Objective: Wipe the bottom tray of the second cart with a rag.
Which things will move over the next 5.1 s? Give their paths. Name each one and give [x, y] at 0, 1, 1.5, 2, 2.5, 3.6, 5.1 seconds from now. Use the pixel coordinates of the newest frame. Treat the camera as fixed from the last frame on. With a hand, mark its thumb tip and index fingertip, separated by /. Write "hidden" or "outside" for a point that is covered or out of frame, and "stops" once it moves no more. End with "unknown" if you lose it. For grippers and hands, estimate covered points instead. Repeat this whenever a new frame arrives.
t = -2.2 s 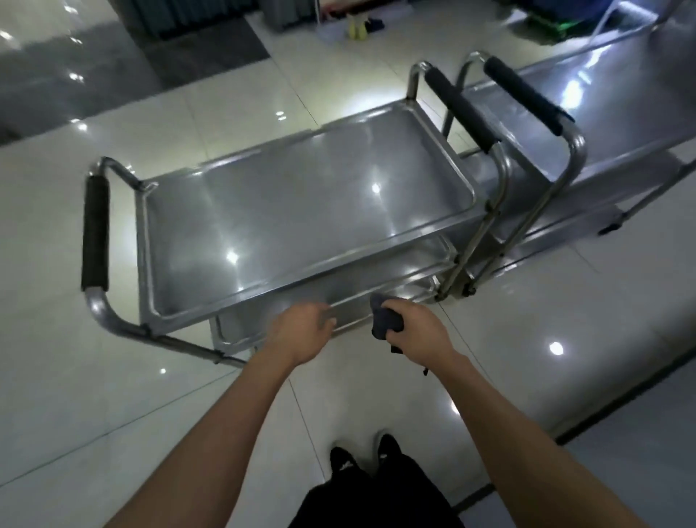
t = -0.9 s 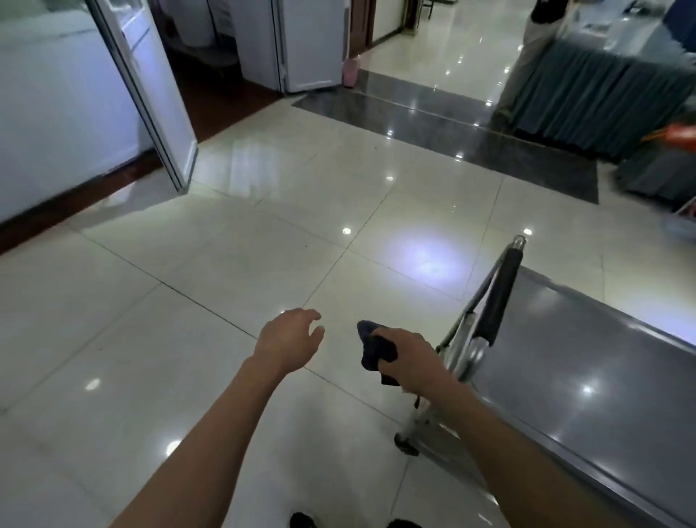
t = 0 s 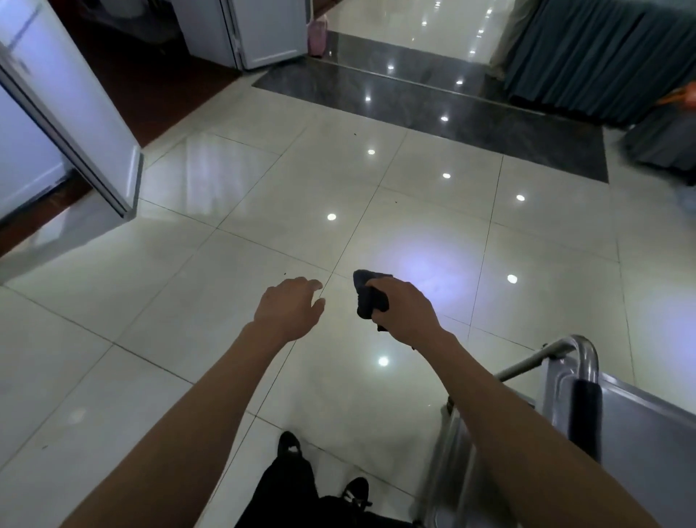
dark gray rag: [372, 296] [526, 187] [595, 192] [679, 247] outside outside [670, 489]
left hand: [321, 297]/[318, 283] [502, 166]/[505, 164] [569, 173]/[567, 173] [669, 204]/[674, 210] outside outside outside
right hand: [380, 314]/[365, 295] [521, 200]/[525, 185] [591, 202]/[594, 194] [666, 248]/[686, 247] outside outside [668, 481]/[673, 499]

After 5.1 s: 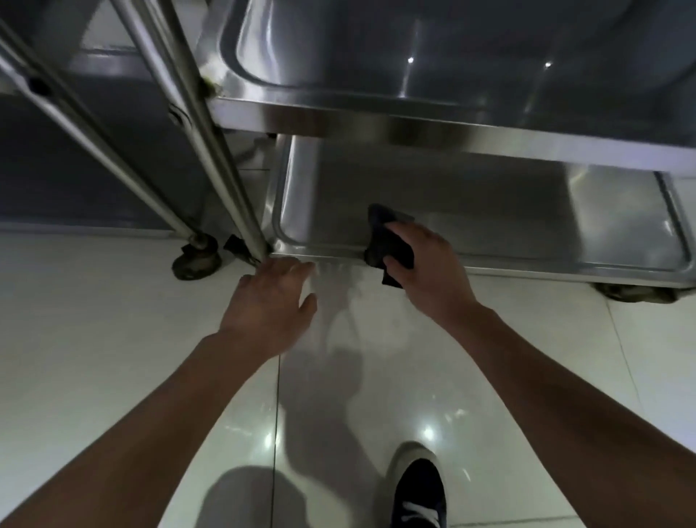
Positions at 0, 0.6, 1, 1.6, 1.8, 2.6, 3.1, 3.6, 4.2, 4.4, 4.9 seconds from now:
dark gray rag: [387, 244] [371, 238] [331, 229] [336, 228] [378, 231] [505, 240] [406, 214] [302, 192] [448, 206] [504, 215] [465, 199]
left hand: [312, 294]/[311, 262] [302, 277]/[298, 254] [297, 284]/[291, 250] [298, 291]/[291, 259] [333, 287]/[329, 259] [402, 281]/[399, 259] [316, 263]/[307, 253] [314, 271]/[300, 252] [412, 252]/[401, 238] [420, 248]/[412, 234] [379, 239]/[370, 226]
right hand: [386, 260]/[385, 228] [361, 242]/[356, 218] [316, 237]/[311, 211] [322, 236]/[316, 212] [362, 237]/[358, 212] [490, 239]/[494, 218] [388, 217]/[387, 193] [286, 201]/[277, 180] [435, 203]/[434, 183] [491, 210]/[494, 189] [451, 193]/[453, 173]

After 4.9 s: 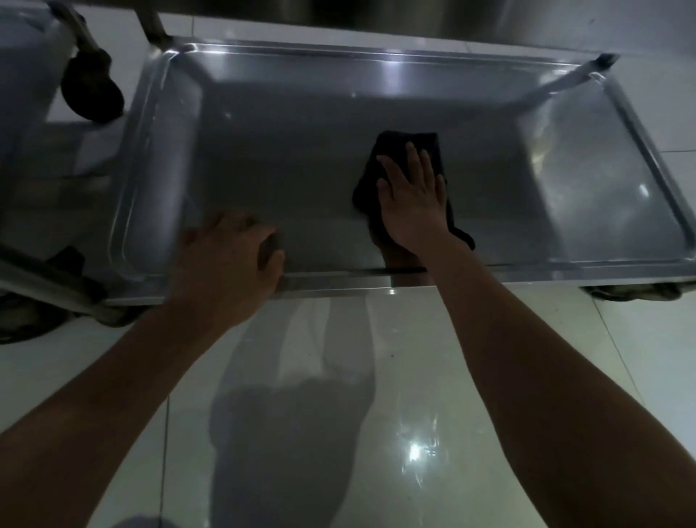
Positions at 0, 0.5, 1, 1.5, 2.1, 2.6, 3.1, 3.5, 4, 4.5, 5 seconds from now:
dark gray rag: [403, 185] [193, 161] [285, 171] [412, 255] [421, 275] [424, 261] [570, 236] [680, 233] [585, 215] [436, 202] [571, 200]
left hand: [280, 253]/[268, 235] [212, 276]/[213, 252] [225, 286]/[222, 266] [339, 328]/[341, 276] [325, 356]/[333, 277] [371, 323]/[353, 276] [493, 297]/[490, 255] [586, 286]/[574, 256] [478, 245]/[461, 237] [412, 261]/[400, 249] [534, 246]/[512, 232]
right hand: [383, 179]/[384, 152] [164, 168]/[157, 143] [267, 175]/[262, 147] [396, 267]/[396, 231] [489, 414]/[478, 348] [403, 270]/[404, 228] [552, 246]/[541, 211] [664, 235]/[661, 206] [557, 214]/[555, 184] [411, 209]/[400, 179] [548, 201]/[544, 171]

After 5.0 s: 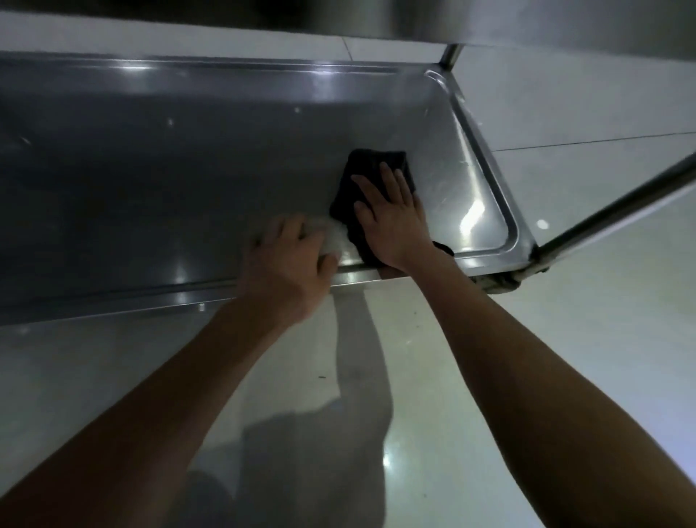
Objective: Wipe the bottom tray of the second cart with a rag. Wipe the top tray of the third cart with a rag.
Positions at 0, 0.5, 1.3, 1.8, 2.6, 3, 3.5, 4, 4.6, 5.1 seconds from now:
dark gray rag: [377, 202] [477, 195] [218, 191] [231, 179] [467, 160] [485, 208] [386, 256] [214, 279] outside hidden
left hand: [331, 253]/[319, 240] [381, 235]/[370, 230] [142, 263]/[152, 252] [184, 253]/[186, 246] [397, 220]/[384, 213] [392, 232]/[383, 217] [268, 318]/[270, 296] [82, 372]/[100, 327] unknown
right hand: [361, 204]/[360, 174] [461, 189]/[461, 165] [197, 197]/[193, 165] [217, 183]/[208, 155] [454, 157]/[454, 134] [472, 208]/[472, 183] [353, 270]/[372, 235] [209, 317]/[205, 276] outside unknown

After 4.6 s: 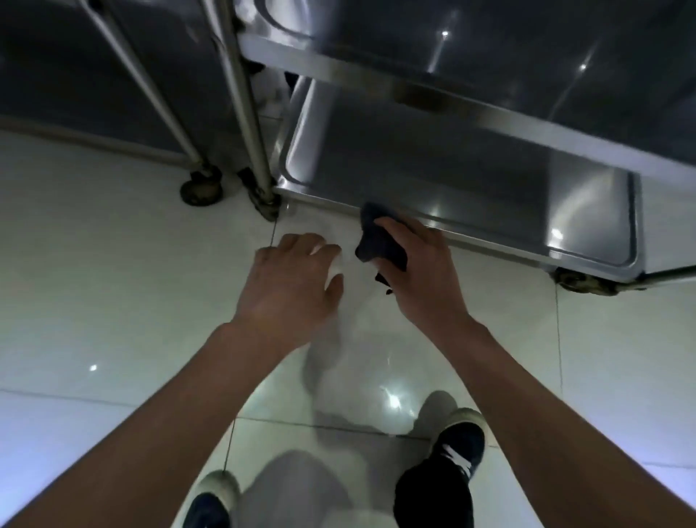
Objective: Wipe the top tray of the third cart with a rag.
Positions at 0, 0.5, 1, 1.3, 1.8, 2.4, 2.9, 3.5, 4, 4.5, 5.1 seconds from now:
dark gray rag: [381, 245] hidden hidden hidden hidden hidden hidden hidden hidden outside outside

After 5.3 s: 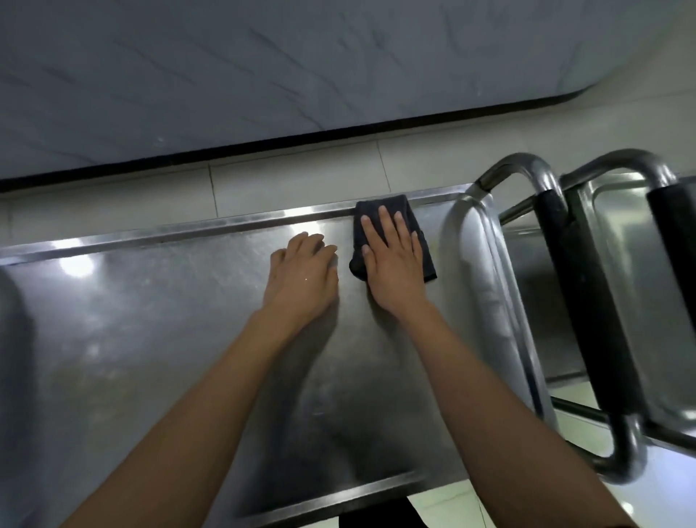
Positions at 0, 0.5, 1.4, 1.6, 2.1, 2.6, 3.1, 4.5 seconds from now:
dark gray rag: [390, 238] [480, 234] [263, 292] [269, 293] [414, 288] [498, 282] [398, 318] [509, 335]
left hand: [331, 262]/[331, 249] [360, 264]/[352, 265] [207, 312]/[217, 296] [208, 314]/[215, 302] [347, 311]/[346, 300] [379, 312]/[374, 299] [296, 334]/[296, 314] [383, 370]/[377, 358]
right hand: [370, 246]/[370, 216] [460, 235]/[464, 208] [237, 313]/[237, 278] [247, 311]/[246, 278] [395, 295]/[397, 265] [478, 286]/[481, 258] [374, 326]/[377, 294] [489, 339]/[489, 309]

